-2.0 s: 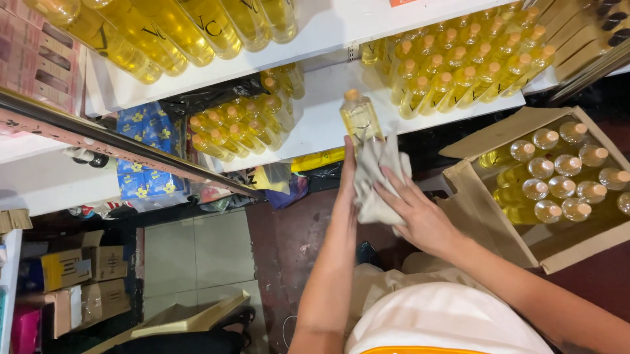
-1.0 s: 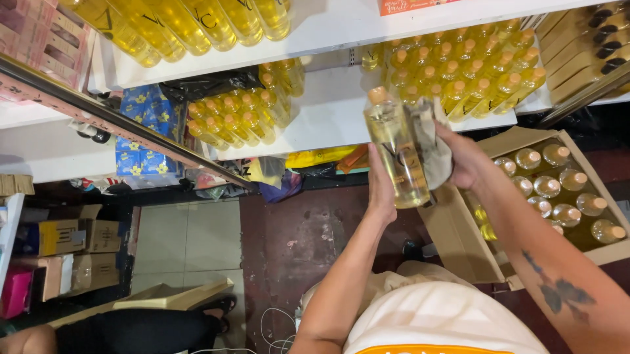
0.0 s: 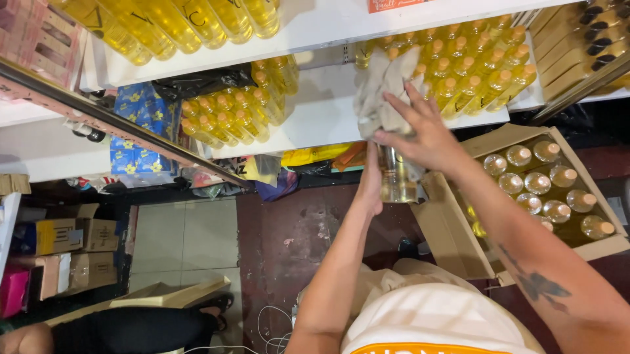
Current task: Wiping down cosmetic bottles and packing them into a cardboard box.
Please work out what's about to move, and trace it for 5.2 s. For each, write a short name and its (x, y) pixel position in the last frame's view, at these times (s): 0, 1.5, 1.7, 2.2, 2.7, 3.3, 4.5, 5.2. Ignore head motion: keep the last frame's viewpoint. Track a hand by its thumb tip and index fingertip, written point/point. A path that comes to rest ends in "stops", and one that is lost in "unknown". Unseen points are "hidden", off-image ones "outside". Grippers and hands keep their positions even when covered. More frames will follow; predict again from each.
white wiping cloth: (387, 93) (467, 132) (442, 90) (433, 146) (457, 82) (462, 156) (536, 148) (445, 121)
clear bottle of yellow liquid with peach cap: (396, 157) (413, 147) (434, 158) (420, 117) (450, 149) (447, 125) (481, 138) (451, 142)
left hand: (371, 139)/(394, 140) (389, 129)/(425, 136) (413, 129)/(454, 144) (412, 122)/(442, 124) (432, 118)/(464, 126) (431, 117)/(461, 129) (472, 117)/(481, 125) (430, 137)/(442, 130)
right hand: (382, 133)/(392, 93) (464, 145)/(464, 131) (433, 118)/(440, 86) (435, 197)/(424, 160) (444, 120)/(449, 84) (477, 186)/(474, 159) (534, 163)/(531, 148) (439, 171)/(432, 140)

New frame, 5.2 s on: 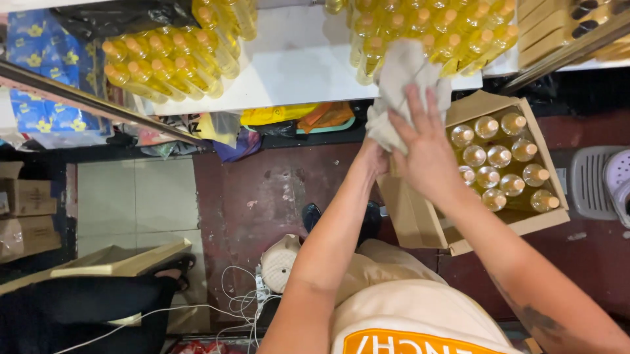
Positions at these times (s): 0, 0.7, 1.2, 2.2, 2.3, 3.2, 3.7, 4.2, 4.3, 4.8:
white wiping cloth: (406, 90) (362, 61) (363, 145) (470, 134) (456, 142) (449, 151) (462, 115) (465, 118) (474, 112) (495, 54)
clear bottle of yellow liquid with peach cap: (413, 115) (381, 118) (350, 88) (449, 139) (441, 146) (437, 161) stops
clear bottle of yellow liquid with peach cap: (460, 138) (460, 138) (460, 138) (460, 138) (460, 138) (460, 138) (457, 132) (454, 127) (453, 125) (450, 121)
left hand: (391, 108)/(406, 100) (360, 84)/(380, 77) (322, 72)/(366, 76) (434, 161)/(444, 118) (423, 156)/(433, 119) (418, 148)/(425, 124) (431, 147)/(426, 120) (429, 142)/(428, 117) (431, 133)/(430, 107) (427, 97)/(451, 104)
right hand: (396, 151)/(390, 113) (362, 100)/(360, 55) (386, 177)/(371, 141) (449, 152)/(478, 120) (441, 157)/(465, 132) (440, 157)/(455, 141) (443, 148)/(453, 111) (445, 151)/(454, 116) (467, 146)/(471, 108) (478, 81)/(497, 22)

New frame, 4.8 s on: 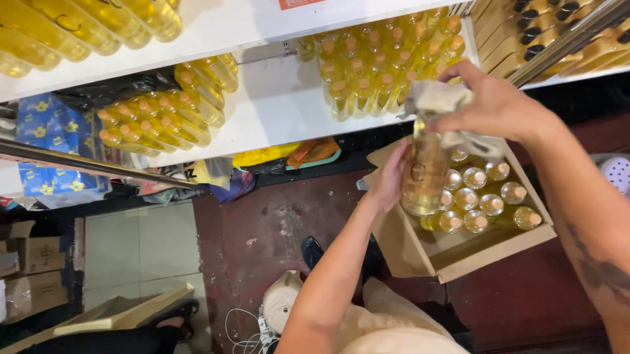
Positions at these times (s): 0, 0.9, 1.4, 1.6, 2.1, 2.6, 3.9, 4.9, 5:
white wiping cloth: (448, 110) (352, 138) (333, 184) (352, 149) (304, 144) (309, 166) (300, 98) (296, 188) (310, 186)
clear bottle of yellow liquid with peach cap: (425, 165) (380, 172) (341, 138) (335, 144) (334, 165) (320, 144) (305, 161) (294, 139) (297, 146)
left hand: (401, 144)/(426, 146) (358, 147)/(393, 151) (326, 143)/(352, 137) (314, 141)/(347, 139) (317, 158)/(336, 151) (294, 144)/(334, 140) (284, 152)/(329, 153) (276, 146)/(320, 141) (279, 142)/(319, 141)
right hand: (436, 136)/(446, 82) (334, 151)/(358, 98) (346, 212)/(331, 178) (348, 159)/(350, 124) (304, 181)/(294, 152) (321, 186)/(312, 157) (303, 95)/(294, 77) (313, 227)/(297, 204) (327, 213)/(316, 187)

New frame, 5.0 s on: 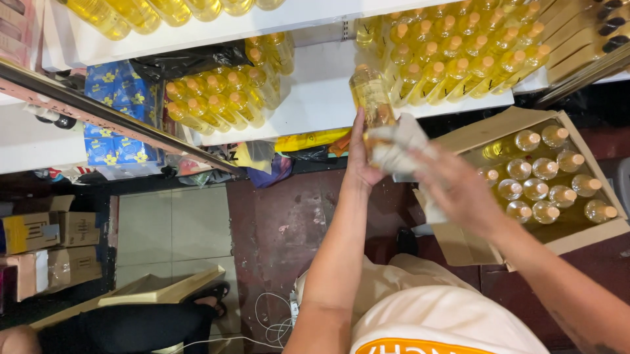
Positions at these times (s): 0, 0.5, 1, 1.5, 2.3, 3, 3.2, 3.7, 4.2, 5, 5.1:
white wiping cloth: (402, 149) (385, 83) (431, 152) (405, 73) (545, 87) (542, 123) (516, 137) (489, 148) (531, 131) (578, 105) (599, 96)
clear bottle of yellow liquid with peach cap: (375, 113) (388, 118) (383, 116) (398, 131) (494, 115) (514, 148) (499, 155) (491, 156) (484, 156) stops
clear bottle of yellow liquid with peach cap: (524, 142) (524, 142) (524, 142) (524, 142) (524, 142) (524, 142) (524, 142) (524, 142) (528, 140) (556, 121) (568, 118)
left hand: (357, 108)/(397, 110) (367, 114)/(392, 107) (359, 105)/(399, 108) (385, 107)/(412, 104) (497, 144)/(476, 106) (497, 175)/(495, 125) (488, 179)/(479, 140) (476, 176)/(471, 146) (486, 166)/(486, 137) (519, 135)/(507, 112) (540, 123)/(524, 104)
right hand: (418, 178)/(409, 150) (384, 116)/(382, 88) (441, 162)/(435, 144) (395, 115)/(396, 85) (530, 103)/(538, 71) (527, 151)/(552, 114) (502, 160)/(524, 131) (477, 167)/(486, 144) (515, 140)/(525, 124) (564, 134)/(585, 93) (583, 130)/(600, 88)

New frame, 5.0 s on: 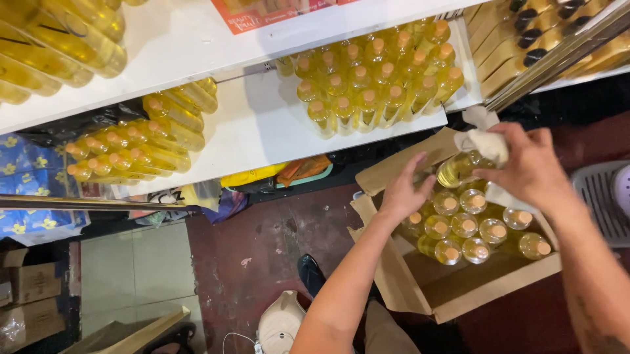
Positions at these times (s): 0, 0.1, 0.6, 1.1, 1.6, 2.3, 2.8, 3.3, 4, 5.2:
white wiping cloth: (486, 146) (499, 140) (397, 135) (281, 155) (292, 184) (270, 181) (277, 218) (263, 150) (316, 191) (337, 222)
clear bottle of yellow liquid with peach cap: (465, 165) (469, 167) (369, 187) (306, 182) (309, 170) (295, 182) (288, 154) (304, 177) (254, 174) (277, 171)
left hand: (435, 179)/(423, 152) (447, 170)/(435, 145) (346, 171)/(386, 179) (278, 162)/(320, 160) (298, 177)/(320, 164) (263, 156)/(311, 151) (269, 156)/(308, 149) (271, 157)/(319, 153) (235, 168)/(276, 160) (256, 157)/(297, 156)
right hand: (478, 177)/(492, 132) (488, 178)/(500, 130) (370, 140)/(370, 102) (243, 155)/(260, 116) (296, 223)/(278, 196) (236, 163)/(233, 138) (287, 262)/(269, 235) (248, 140)/(241, 109) (321, 182)/(318, 151) (347, 247)/(333, 221)

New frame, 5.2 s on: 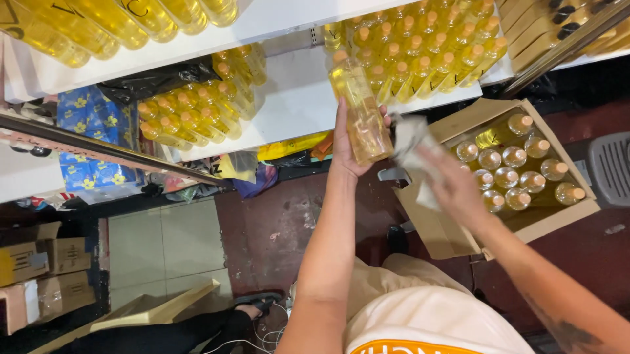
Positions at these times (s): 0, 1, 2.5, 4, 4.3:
white wiping cloth: (417, 152) (450, 150) (438, 144) (495, 150) (460, 146)
clear bottle of yellow liquid with peach cap: (360, 110) (380, 123) (430, 161) stops
left hand: (339, 99)/(373, 101) (377, 119)/(382, 120) (434, 174)/(421, 145) (421, 158)/(421, 153) (426, 160)/(428, 145)
right hand: (423, 176)/(416, 150) (457, 152)/(453, 129) (435, 166)/(440, 138) (452, 166)/(448, 137) (457, 161)/(450, 131)

